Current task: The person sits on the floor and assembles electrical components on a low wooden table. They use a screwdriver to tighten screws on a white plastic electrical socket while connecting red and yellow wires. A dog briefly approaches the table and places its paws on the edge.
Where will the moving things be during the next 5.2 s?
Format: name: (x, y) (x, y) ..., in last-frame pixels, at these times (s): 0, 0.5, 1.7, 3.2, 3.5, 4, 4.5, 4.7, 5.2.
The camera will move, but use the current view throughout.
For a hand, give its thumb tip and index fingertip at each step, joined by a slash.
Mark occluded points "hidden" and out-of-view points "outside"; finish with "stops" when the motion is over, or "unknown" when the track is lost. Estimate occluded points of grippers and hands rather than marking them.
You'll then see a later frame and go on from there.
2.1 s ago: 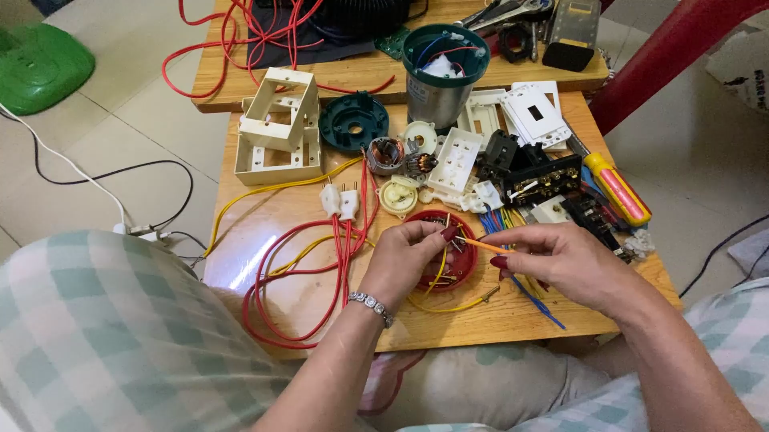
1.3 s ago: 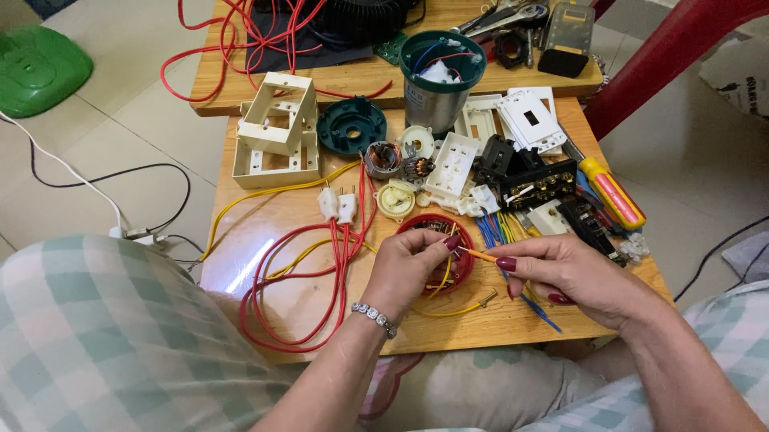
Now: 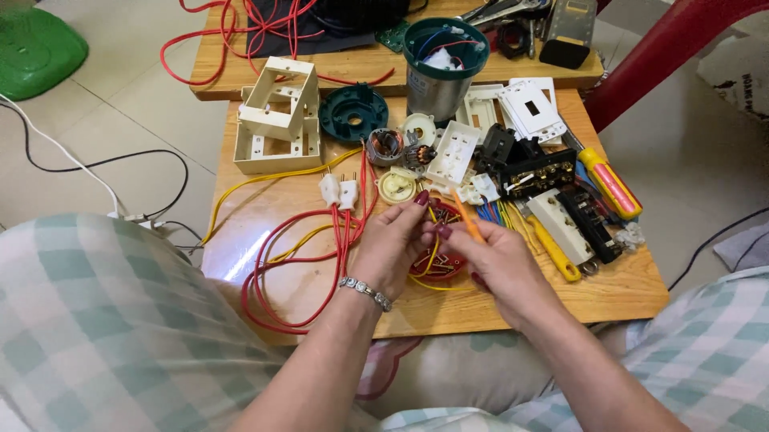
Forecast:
small orange screwdriver: (466, 217) (460, 228) (501, 206) (496, 202) stops
yellow wire with brass pins: (421, 276) (419, 280) (421, 282) (461, 244) (461, 243) (457, 253) (459, 250) (459, 246) (458, 239)
left hand: (420, 206)/(425, 206) (433, 212)/(426, 202) (437, 215)/(435, 205) (364, 189)/(363, 178) (372, 194)/(375, 182) (405, 212)/(409, 213) (369, 192)/(372, 182) (368, 206)/(356, 190) (355, 187)/(357, 161)
right hand: (443, 237)/(443, 230) (431, 255)/(436, 245) (505, 229)/(509, 211) (490, 228)/(512, 177) (486, 227)/(490, 206) (480, 218)/(481, 220) (479, 221)/(478, 224) (482, 218)/(481, 221) (489, 216)/(488, 217)

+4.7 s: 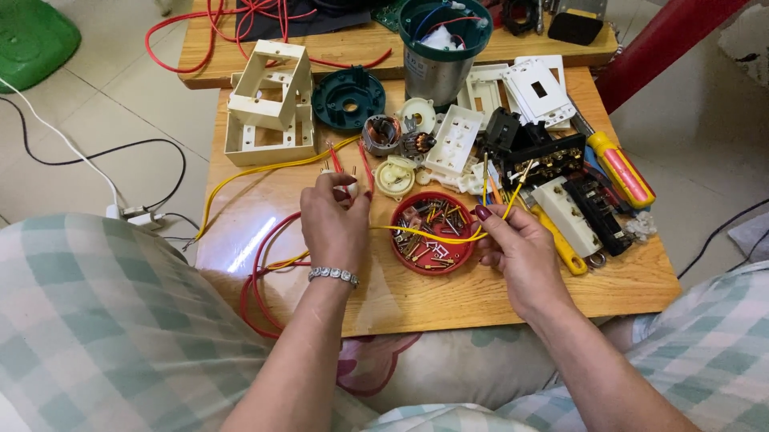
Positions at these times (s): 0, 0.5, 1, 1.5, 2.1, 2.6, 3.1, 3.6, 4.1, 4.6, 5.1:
yellow wire with brass pins: (459, 240) (458, 232) (453, 244) (437, 235) (439, 243) stops
small white plastic plug piece: hidden hidden hidden (481, 176) (478, 190) (448, 182) (445, 182) (446, 183) (489, 181) (484, 174) hidden
left hand: (365, 200)/(353, 184) (351, 182)/(351, 155) (441, 205)/(434, 186) (408, 195)/(407, 188) (417, 204)/(418, 192) (417, 212)/(420, 199) stops
right hand: (483, 211)/(482, 213) (490, 209)/(490, 209) (465, 228)/(464, 218) (478, 217)/(476, 205) (482, 214)/(482, 209) (468, 202)/(459, 181) (465, 196)/(456, 181) (462, 198)/(455, 183) (507, 198)/(505, 186) (493, 200)/(482, 187) (467, 184)/(466, 171)

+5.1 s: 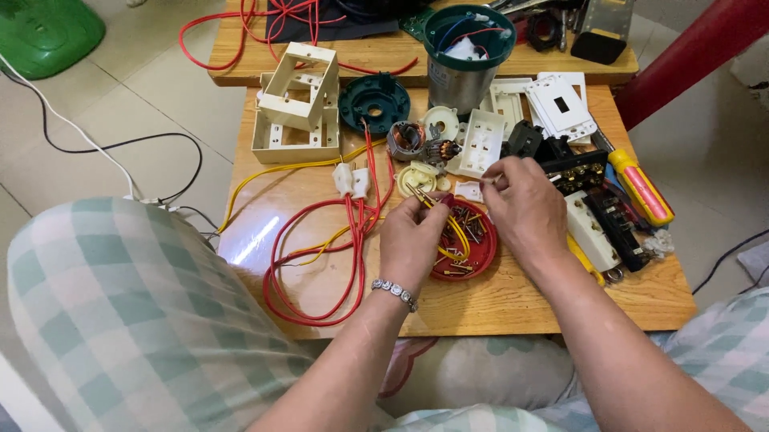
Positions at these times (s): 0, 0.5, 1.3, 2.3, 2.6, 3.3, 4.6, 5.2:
white rectangular socket housing: (481, 143) (494, 135) (554, 111) stops
white plug shell half: hidden hidden (478, 163) (477, 166) (477, 169) (476, 174) (471, 180) (488, 183)
right hand: (488, 190)/(488, 176) (498, 177)/(497, 173) (483, 181)/(485, 173) (476, 182)/(483, 169) (478, 186)/(481, 175) (473, 191)/(484, 175) (466, 194)/(488, 177) (500, 181)/(504, 162)

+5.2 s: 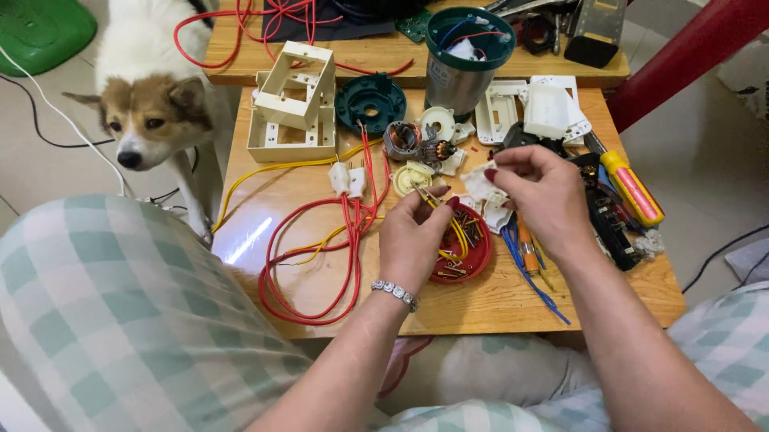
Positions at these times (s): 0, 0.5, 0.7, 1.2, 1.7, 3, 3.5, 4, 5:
yellow wire with brass pins: (460, 246) (456, 252) (452, 232) (461, 248) (463, 249) (468, 257) (468, 256) (468, 255) (460, 258)
white plug shell half: (481, 181) (439, 193) (427, 187) (441, 200) (442, 189) (453, 194) stops
left hand: (449, 213)/(446, 193) (445, 199)/(435, 179) (433, 193)/(421, 172) (430, 197)/(426, 175) (439, 198)/(427, 171) (445, 188)/(443, 177) (441, 188)/(438, 182) (448, 190)/(442, 179) (433, 181)/(435, 170)
right hand: (492, 178)/(497, 160) (485, 201)/(482, 184) (437, 239)/(447, 226) (465, 225)/(469, 213) (474, 215)/(477, 202) (477, 221)/(474, 220) (478, 219)/(480, 215) (480, 212)/(484, 210) (460, 219)/(469, 216)

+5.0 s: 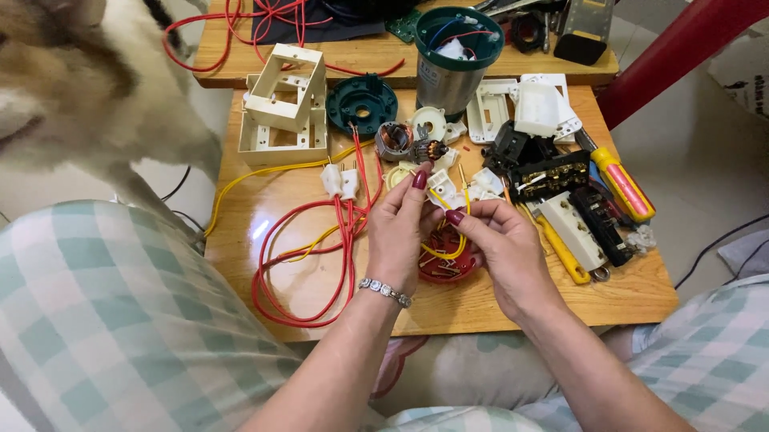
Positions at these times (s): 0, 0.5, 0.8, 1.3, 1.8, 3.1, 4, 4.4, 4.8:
white plug shell half: (443, 190) (439, 191) (441, 190) (443, 192) (445, 189) (455, 208) (449, 207) (446, 206) (455, 205)
left hand: (424, 178)/(427, 168) (420, 176)/(426, 165) (424, 179)/(428, 167) (428, 181)/(434, 170) (429, 181)/(431, 168) (452, 198)/(453, 178) (454, 197)/(447, 185) (443, 189)/(433, 181) (460, 182)/(447, 181)
right hand: (452, 216)/(461, 213) (450, 217)/(458, 206) (456, 215)/(454, 207) (455, 216)/(453, 214) (456, 209)/(455, 204) (469, 209)/(469, 210) (464, 217)/(463, 215) (464, 216)/(457, 210) (469, 218)/(464, 212)

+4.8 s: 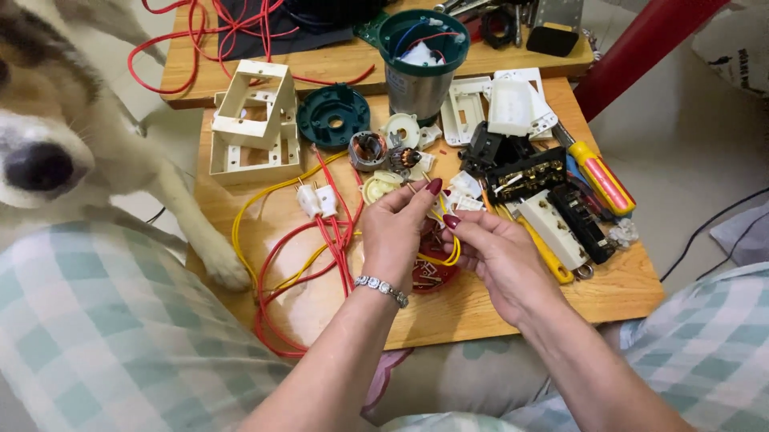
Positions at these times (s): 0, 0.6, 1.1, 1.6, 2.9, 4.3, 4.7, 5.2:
yellow wire with brass pins: (449, 260) (453, 260) (453, 257) (451, 260) (455, 264) (448, 269) (445, 269) (424, 259)
white plug shell half: (437, 211) (442, 211) (440, 213) (444, 210) (447, 214) (437, 226) (431, 224) (408, 208)
left hand: (440, 189)/(429, 187) (445, 188)/(434, 185) (442, 189)/(431, 187) (448, 188)/(438, 188) (444, 191)/(437, 186) (447, 202)/(432, 200) (437, 202)/(425, 201) (409, 185)/(399, 186)
right hand: (452, 223)/(448, 217) (452, 223)/(449, 213) (459, 226)/(451, 214) (453, 224)/(449, 215) (458, 222)/(448, 223) (448, 228)/(439, 238) (456, 225)/(442, 231) (459, 246)/(456, 236)

